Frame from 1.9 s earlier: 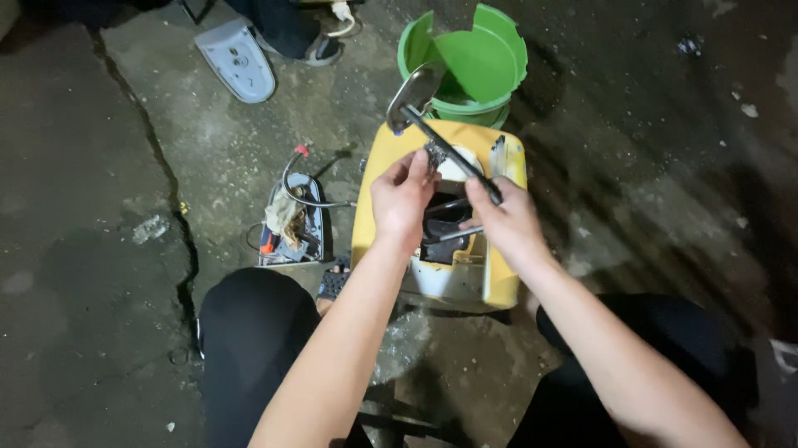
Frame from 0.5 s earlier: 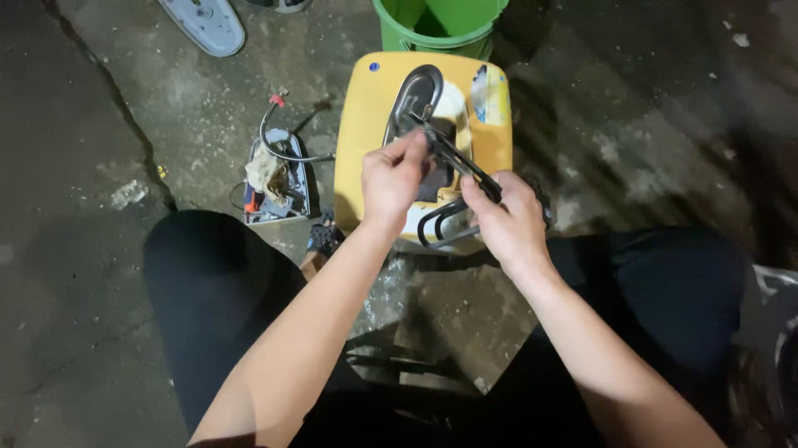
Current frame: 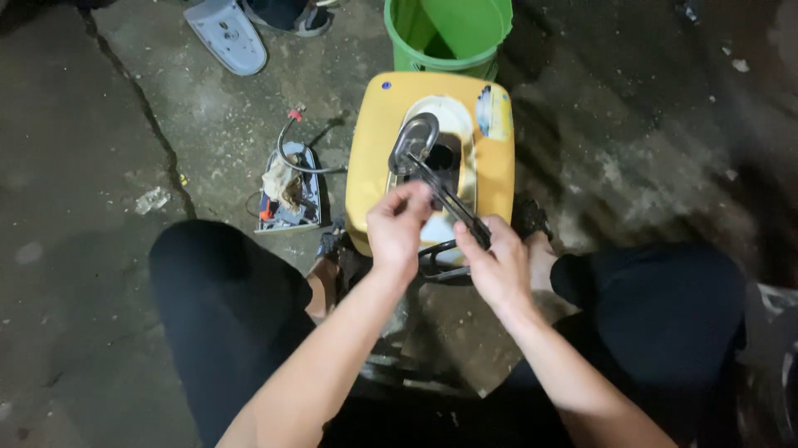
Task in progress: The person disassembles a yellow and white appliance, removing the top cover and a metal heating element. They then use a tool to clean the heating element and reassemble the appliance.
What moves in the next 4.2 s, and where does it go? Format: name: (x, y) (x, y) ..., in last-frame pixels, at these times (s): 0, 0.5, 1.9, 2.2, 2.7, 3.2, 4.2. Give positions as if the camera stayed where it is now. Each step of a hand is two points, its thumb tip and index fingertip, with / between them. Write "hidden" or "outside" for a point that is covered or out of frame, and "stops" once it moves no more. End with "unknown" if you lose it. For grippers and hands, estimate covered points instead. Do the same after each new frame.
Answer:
metal heating element with oval flange: (443, 193) (438, 186) (427, 189) (456, 176) (420, 215) (444, 198) (439, 208)
steel wool scrubber: (421, 194) (421, 189) (406, 172) (437, 200) (408, 178) (451, 226) (447, 226)
left hand: (428, 187)/(425, 183) (427, 177)/(417, 175) (416, 169)/(408, 168) (446, 194)/(436, 184) (414, 177)/(417, 172) (456, 226)/(462, 217) (442, 227)/(453, 222)
right hand: (460, 223)/(468, 235) (446, 219)/(453, 229) (429, 272)/(443, 252) (449, 251)/(462, 229) (437, 286)/(445, 264) (449, 275)/(460, 249) (457, 282)/(460, 247)

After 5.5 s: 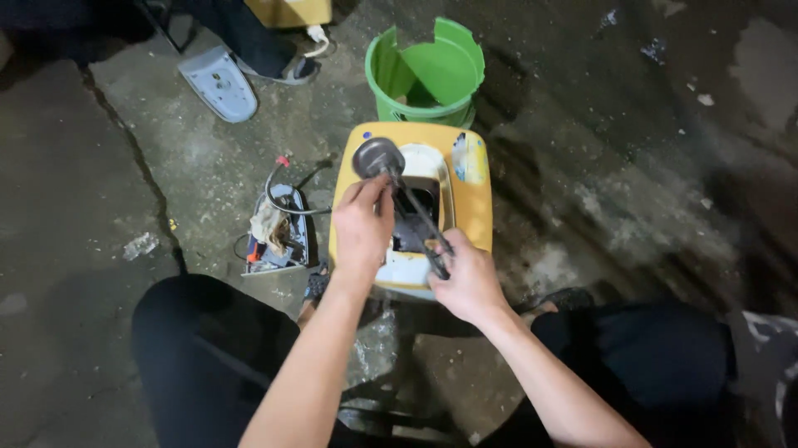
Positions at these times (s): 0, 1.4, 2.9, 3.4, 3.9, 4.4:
metal heating element with oval flange: (411, 205) (432, 207) (485, 213) (487, 208) (486, 195) (487, 196)
steel wool scrubber: (388, 182) (419, 190) (419, 252) (456, 238) (491, 232) (424, 211)
left hand: (391, 196)/(394, 187) (418, 183)/(414, 182) (421, 251)/(421, 248) (457, 247)/(462, 244) (483, 254)/(485, 235) (420, 220)/(426, 209)
right hand: (433, 276)/(437, 253) (422, 283)/(434, 262) (478, 246)/(489, 234) (490, 230)/(507, 227) (496, 220)/(509, 223) (505, 220)/(525, 238)

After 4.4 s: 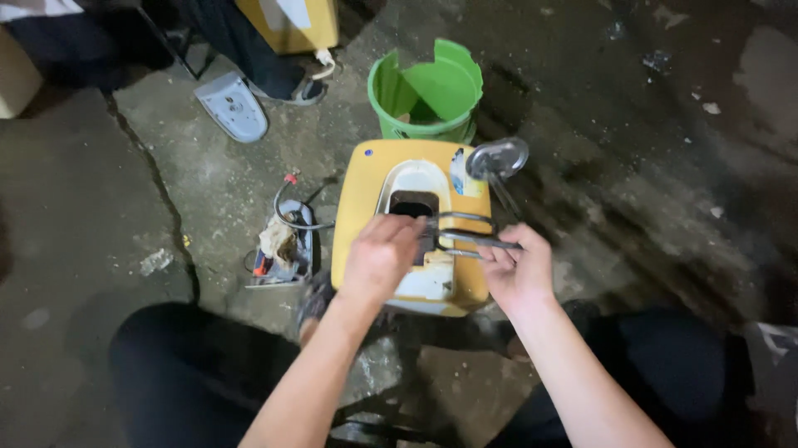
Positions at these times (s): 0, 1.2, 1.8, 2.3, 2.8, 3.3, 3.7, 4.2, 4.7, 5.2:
metal heating element with oval flange: (484, 212) (478, 233) (467, 196) (582, 169) (560, 196) (502, 289) (500, 167) (390, 117) (352, 156) (339, 194)
steel wool scrubber: (421, 228) (424, 237) (387, 215) (298, 249) (343, 288) (299, 269) (309, 275) (318, 256) (321, 232) (321, 244)
yellow and white appliance body: (413, 225) (413, 225) (413, 225) (413, 225) (418, 226) (399, 236) (396, 247) (379, 249) stops
left hand: (418, 236)/(423, 225) (420, 247)/(424, 231) (384, 231)/(387, 219) (307, 247)/(293, 253) (351, 286)/(340, 294) (312, 268)/(297, 273) (317, 278)/(305, 284) (327, 264)/(314, 263) (324, 241)/(314, 228) (322, 249)/(310, 236)
right hand: (502, 235)/(523, 251) (503, 255)/(523, 268) (486, 215)/(500, 222) (521, 205)/(556, 208) (521, 226)/(546, 231) (489, 277)/(502, 285) (477, 211)/(500, 207) (398, 174)/(417, 158) (376, 214)/(387, 195) (362, 247)/(372, 224)

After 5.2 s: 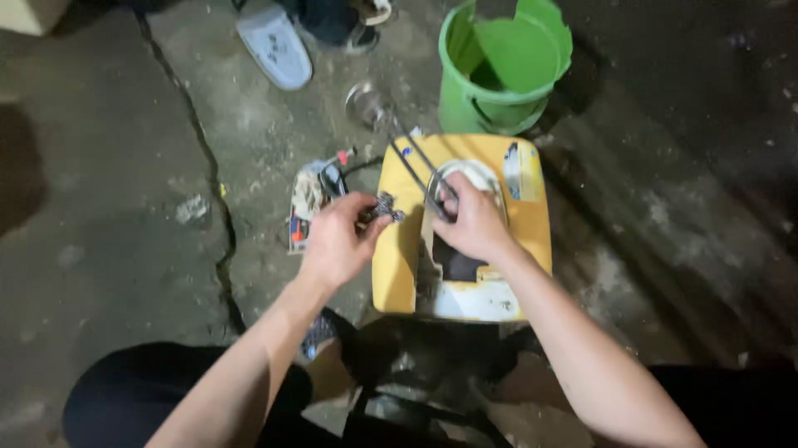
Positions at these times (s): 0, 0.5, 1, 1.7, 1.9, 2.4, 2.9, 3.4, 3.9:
metal heating element with oval flange: (405, 152) (408, 175) (407, 173) (410, 190) (412, 182) (432, 167) (415, 208) (425, 206) (426, 219)
steel wool scrubber: (384, 207) (412, 199) (412, 194) (393, 189) (421, 209) (365, 169) (373, 185) (405, 236) (417, 247)
left hand: (385, 213)/(372, 196) (407, 207)/(417, 199) (408, 212)/(420, 190) (391, 199)/(400, 196) (410, 218)/(419, 214) (384, 176)/(371, 162) (397, 186)/(394, 196) (421, 220)/(415, 236) (427, 229)/(425, 242)
right hand: (425, 214)/(438, 190) (430, 235)/(438, 212) (437, 239)/(445, 218) (436, 251)/(446, 229) (438, 251)/(448, 229) (440, 245)/(450, 221) (425, 264)/(420, 253) (443, 255)/(432, 243) (480, 251)/(495, 212)

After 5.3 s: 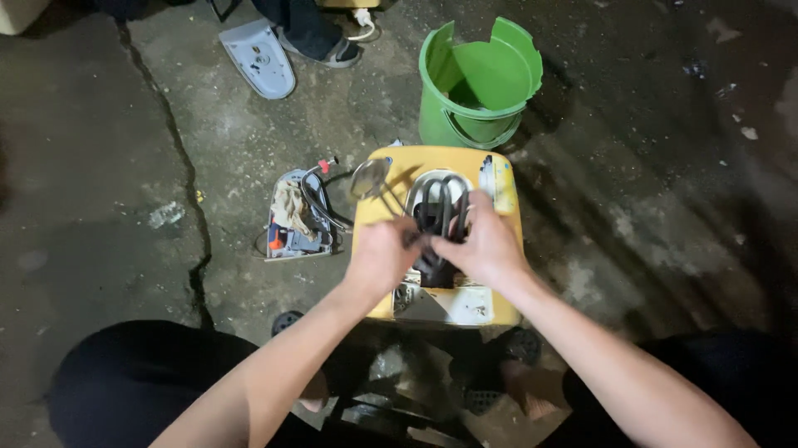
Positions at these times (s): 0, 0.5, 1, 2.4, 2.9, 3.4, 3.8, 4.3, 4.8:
metal heating element with oval flange: (421, 214) (430, 232) (413, 228) (434, 233) (438, 240) (433, 230) (430, 237) (452, 228) (477, 215)
steel wool scrubber: (413, 238) (401, 211) (428, 253) (416, 233) (376, 189) (372, 197) (364, 222) (361, 198) (397, 211)
left hand: (431, 237)/(417, 226) (415, 231)/(408, 210) (413, 258)/(411, 256) (410, 243)/(416, 235) (377, 207)/(381, 200) (365, 214)/(367, 206) (355, 253)/(362, 245) (368, 202)/(374, 192) (408, 222)/(422, 226)
right hand: (433, 252)/(456, 217) (452, 250)/(468, 210) (454, 257)/(465, 215) (471, 244)/(485, 227) (465, 252)/(477, 231) (473, 259)/(483, 216) (478, 267)/(477, 223) (528, 229)/(524, 181) (527, 211)/(536, 187)

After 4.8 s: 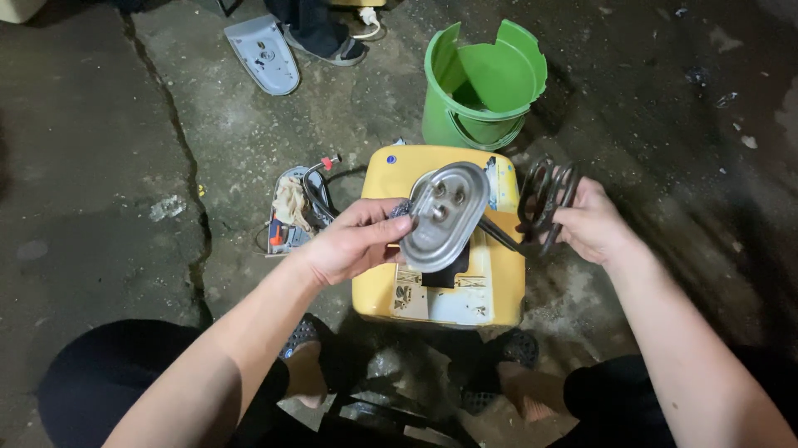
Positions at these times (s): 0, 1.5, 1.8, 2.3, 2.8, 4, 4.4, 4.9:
metal heating element with oval flange: (480, 218) (456, 222) (459, 220) (447, 239) (450, 237) (467, 184) (459, 194) (462, 195)
steel wool scrubber: (400, 212) (428, 211) (428, 215) (424, 209) (438, 208) (431, 164) (447, 213) (420, 170)
left hand: (411, 223)/(425, 228) (430, 224)/(429, 201) (430, 227)/(428, 218) (434, 213)/(429, 189) (451, 209)/(452, 198) (448, 172)/(438, 157) (451, 203)/(446, 192) (430, 184)/(420, 178)
right hand: (529, 215)/(538, 191) (474, 216)/(475, 209) (475, 213)/(476, 208) (462, 235)/(463, 220) (463, 230)/(463, 213) (489, 179)/(487, 179) (483, 186)/(483, 189) (481, 189)/(487, 191)

